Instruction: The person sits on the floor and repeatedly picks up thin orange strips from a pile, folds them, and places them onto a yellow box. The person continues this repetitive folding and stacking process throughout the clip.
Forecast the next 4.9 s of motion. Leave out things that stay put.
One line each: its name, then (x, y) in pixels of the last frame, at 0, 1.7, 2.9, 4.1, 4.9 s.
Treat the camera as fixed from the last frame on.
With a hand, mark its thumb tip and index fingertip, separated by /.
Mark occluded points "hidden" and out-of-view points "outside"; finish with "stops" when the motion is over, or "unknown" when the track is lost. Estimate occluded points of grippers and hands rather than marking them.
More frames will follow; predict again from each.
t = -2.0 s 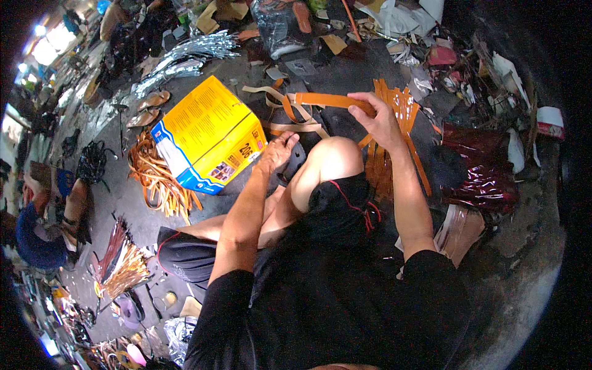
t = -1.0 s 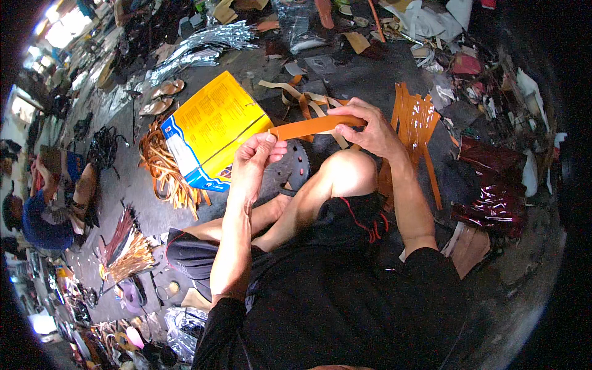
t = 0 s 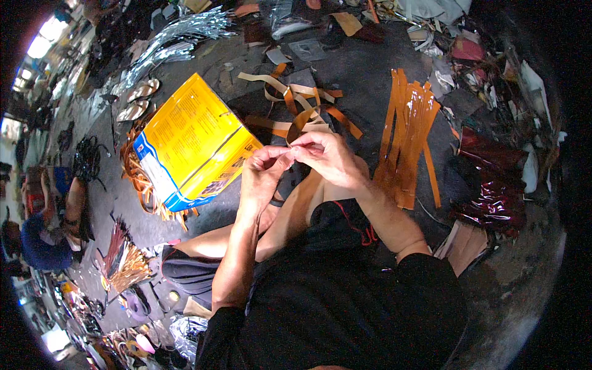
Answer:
orange strip with tan backing: (302, 120) (312, 51) (334, 121) stops
orange strip with tan backing: hidden (374, 107) (298, 99) hidden hidden
orange strip with tan backing: hidden hidden (401, 114) (318, 111) (309, 124)
left hand: (289, 156)/(291, 152) (292, 44)/(301, 46) (283, 149)/(290, 144) (295, 133)/(291, 117) (285, 157)/(285, 152)
right hand: (295, 150)/(293, 148) outside (396, 96)/(394, 99) (305, 127)/(304, 125) (299, 155)/(299, 151)

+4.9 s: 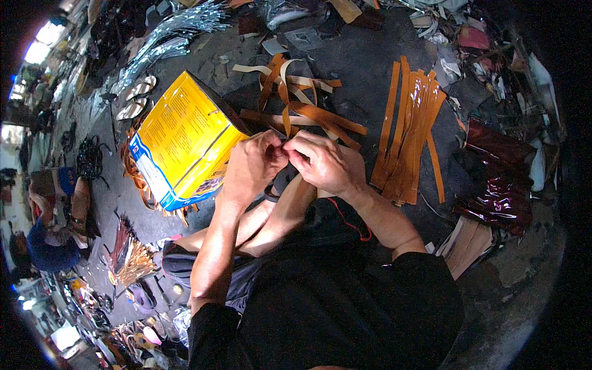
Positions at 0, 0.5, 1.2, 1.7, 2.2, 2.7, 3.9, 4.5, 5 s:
orange strip with tan backing: (287, 125) (287, 133) (354, 95) (428, 56) (323, 59) (327, 69) stops
orange strip with tan backing: hidden hidden (215, 142) (116, 119) (315, 97) (328, 126) stops
orange strip with tan backing: (389, 109) (389, 109) (389, 109) (389, 109) (389, 109) (381, 108) (323, 80) (227, 135) (248, 54)
orange strip with tan backing: hidden hidden hidden hidden hidden hidden hidden (361, 99) (360, 26)
left hand: (277, 154)/(276, 148) (269, 139)/(265, 140) (111, 136)/(116, 138) (103, 120)/(109, 120) (249, 65)/(242, 56) (305, 117)/(309, 108) (290, 123)/(285, 102) (133, 181)/(133, 173) outside
right hand: (291, 151)/(291, 147) (287, 137)/(290, 136) (432, 67)/(426, 64) (437, 42)/(426, 39) (342, 88)/(348, 90) (374, 103)/(378, 104) (304, 118)/(310, 112) (435, 88)/(427, 86) outside

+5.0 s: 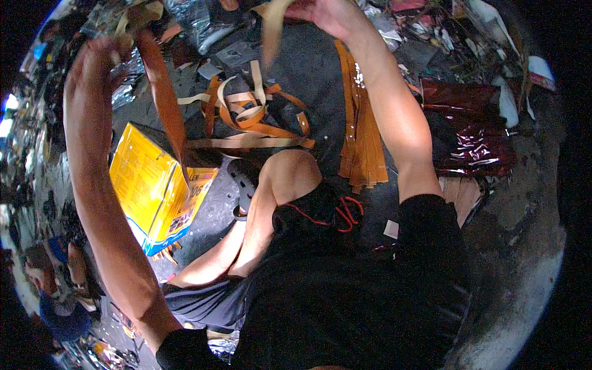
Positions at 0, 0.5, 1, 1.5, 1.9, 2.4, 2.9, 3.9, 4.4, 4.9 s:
orange strip with tan backing: (165, 97) (226, 86) hidden hidden hidden hidden hidden hidden hidden hidden
orange strip with tan backing: (273, 28) (276, 78) hidden hidden hidden hidden hidden hidden hidden hidden
orange strip with tan backing: hidden (347, 98) (282, 77) (231, 121) (230, 132) (266, 79) (242, 121) (242, 109) (214, 158) (155, 270)
orange strip with tan backing: hidden hidden hidden hidden hidden hidden hidden hidden (250, 127) (341, 101)
orange strip with tan backing: hidden hidden (241, 79) (223, 86) stops
left hand: (106, 43)/(123, 45) (166, 141)/(164, 128) (256, 137)/(262, 131) (213, 133)/(205, 111) (227, 144)/(215, 125) (267, 139)/(271, 129) (226, 159)/(230, 158) (237, 165)/(237, 162) (185, 187)/(188, 189) (120, 256)/(122, 255)
right hand: outside (340, 105)/(349, 98) (293, 86)/(295, 78) (241, 112)/(240, 111) (229, 127)/(228, 127) (303, 11)/(285, 15) (267, 86)/(267, 86) (238, 160)/(240, 152) (270, 108)/(265, 113) (355, 47)/(342, 52)

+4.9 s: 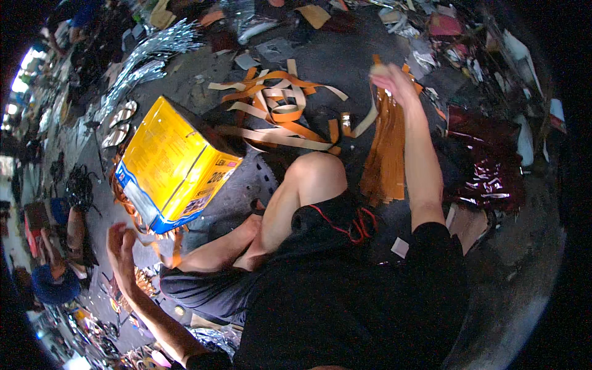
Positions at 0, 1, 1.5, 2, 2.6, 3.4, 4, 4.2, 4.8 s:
orange strip with tan backing: (162, 252) (283, 119) hidden hidden hidden hidden hidden hidden hidden
orange strip with tan backing: (370, 113) (308, 86) hidden hidden hidden hidden hidden hidden hidden
orange strip with tan backing: hidden (391, 107) (296, 114) (295, 117) (231, 174) (246, 24) (326, 84) stops
orange strip with tan backing: hidden hidden hidden hidden (308, 106) (317, 95) (276, 115) hidden hidden
orange strip with tan backing: hidden hidden hidden hidden hidden hidden (386, 106) (313, 74) (253, 138)
left hand: (125, 231)/(127, 231) (210, 146)/(212, 134) (206, 136)/(228, 127) (252, 151)/(249, 138) (174, 233)/(164, 219) (163, 40)/(158, 28) (218, 150)/(221, 139) (255, 135)/(257, 121) (241, 149)/(243, 145)
right hand: (390, 63)/(377, 65) (386, 100)/(392, 104) (307, 104)/(309, 100) (258, 151)/(266, 143) (353, 77)/(345, 80) (370, 10)/(356, 12) (385, 95)/(390, 98) (342, 84)/(341, 87) (263, 136)/(267, 130)

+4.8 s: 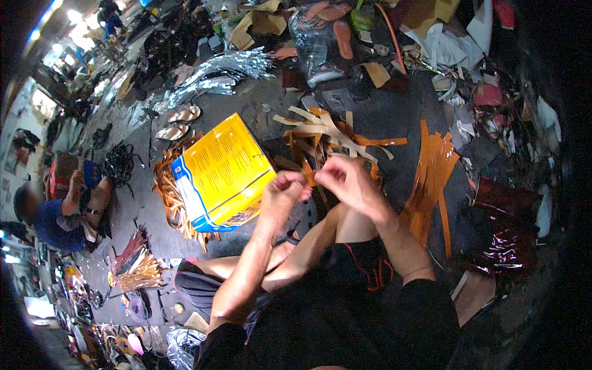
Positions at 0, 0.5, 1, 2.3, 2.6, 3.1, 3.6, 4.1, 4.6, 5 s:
orange strip with tan backing: (310, 174) (320, 181) (319, 183) (173, 146) (261, 96) (346, 135) hidden hidden hidden hidden
orange strip with tan backing: hidden hidden hidden (425, 78) (353, 107) (342, 147) (342, 147) hidden hidden hidden
orange strip with tan backing: hidden hidden hidden hidden hidden hidden (430, 168) (363, 163) (323, 179) (304, 182)
left hand: (300, 180)/(302, 177) (316, 199)/(319, 197) (317, 197)/(315, 198) (176, 155)/(178, 152) (242, 3)/(245, 0) (288, 203)/(293, 192) (286, 215)/(291, 203) (353, 182)/(345, 157) (291, 198)/(296, 194) (298, 194)/(303, 191)
right hand: (323, 174)/(326, 170) (322, 197)/(321, 196) (322, 195)/(322, 195) (431, 69)/(422, 68) (408, 35)/(394, 37) (414, 172)/(417, 175) (436, 170)/(437, 172) (373, 156)/(370, 153) (345, 157)/(346, 153) (307, 195)/(310, 189)

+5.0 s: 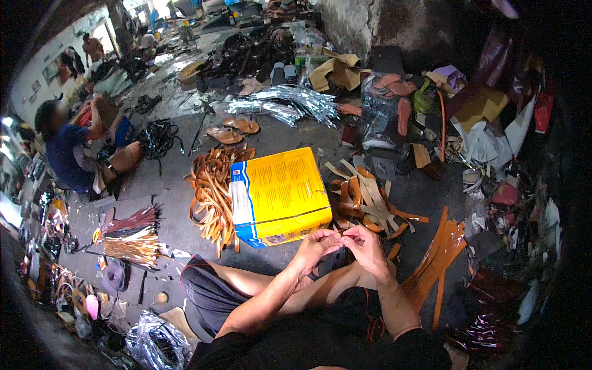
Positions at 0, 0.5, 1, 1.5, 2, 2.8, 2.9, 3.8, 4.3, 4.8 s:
orange strip with tan backing: (344, 228) (350, 236) (351, 237) (338, 228) (446, 209) (289, 194) (295, 198) (294, 197) (287, 199) (287, 199)
orange strip with tan backing: hidden hidden hidden (320, 229) (204, 246) hidden hidden hidden hidden hidden
left hand: (336, 236)/(339, 235) (345, 246)/(345, 248) (351, 254)/(352, 250) (301, 231)/(299, 232) (198, 226)/(190, 226) (214, 191)/(214, 196) (225, 200)/(224, 204) (233, 203)/(234, 207) (230, 203)/(233, 207) (230, 208)/(235, 209)
right hand: (344, 239)/(347, 235) (349, 249)/(350, 245) (352, 253)/(356, 249) (381, 220)/(376, 225) (458, 205)/(451, 206) (371, 192)/(374, 187) (374, 181)/(380, 173) (245, 202)/(242, 199) (240, 207)/(241, 202) (242, 208)/(239, 203)

